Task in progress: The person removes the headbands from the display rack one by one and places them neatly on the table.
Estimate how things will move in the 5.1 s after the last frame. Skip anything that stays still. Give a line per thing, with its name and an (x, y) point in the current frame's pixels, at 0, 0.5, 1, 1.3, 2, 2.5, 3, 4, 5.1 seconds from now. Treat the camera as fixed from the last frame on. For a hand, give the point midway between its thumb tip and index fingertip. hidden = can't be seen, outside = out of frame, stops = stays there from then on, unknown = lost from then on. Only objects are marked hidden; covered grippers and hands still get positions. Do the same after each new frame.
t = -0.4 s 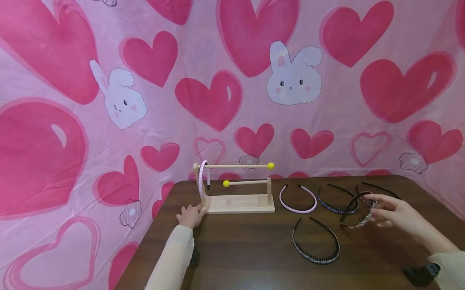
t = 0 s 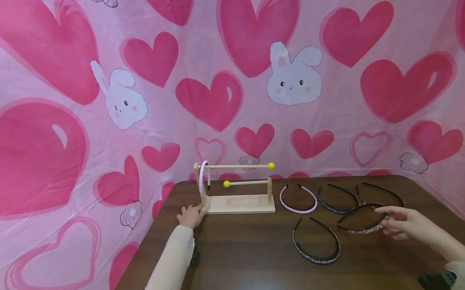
black toothed headband with rhinestones: (363, 218) (364, 225) (364, 234) (364, 237) (369, 240) stops
right hand: (384, 219) (390, 230) (387, 249) (383, 257) (380, 262) (379, 250) (379, 227) (356, 173) (321, 149)

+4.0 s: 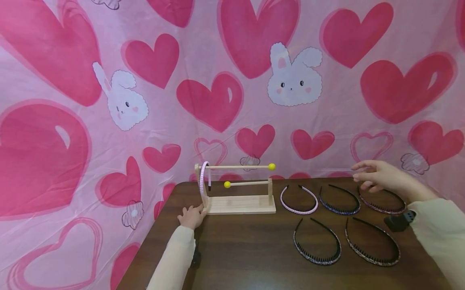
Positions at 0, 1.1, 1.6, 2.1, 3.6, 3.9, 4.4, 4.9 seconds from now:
right hand: (356, 174) (322, 150) (304, 147) (286, 146) (232, 161) (224, 165) (212, 171) (206, 174)

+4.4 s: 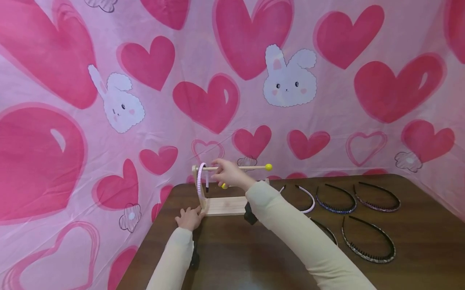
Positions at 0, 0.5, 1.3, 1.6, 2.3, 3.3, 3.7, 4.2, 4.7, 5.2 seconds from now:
pale pink toothed headband: (201, 180) (201, 180) (201, 179) (201, 179) (207, 181) (219, 163) (227, 157) (239, 153) (252, 151) (266, 150)
right hand: (209, 173) (203, 175) (196, 180) (194, 182) (203, 179) (221, 159) (229, 153) (242, 147) (255, 145) (271, 144)

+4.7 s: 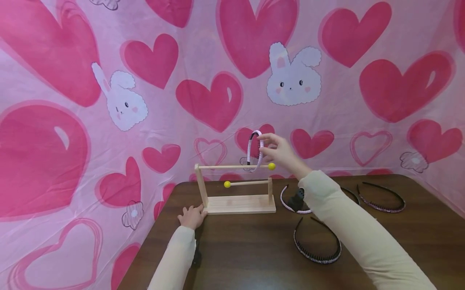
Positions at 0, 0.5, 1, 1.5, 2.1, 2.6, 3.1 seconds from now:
pale pink toothed headband: (255, 150) (270, 149) (286, 148) (306, 152) (341, 157) (366, 168) hidden
right hand: (259, 144) (275, 143) (293, 141) (314, 144) (352, 151) (376, 162) unknown

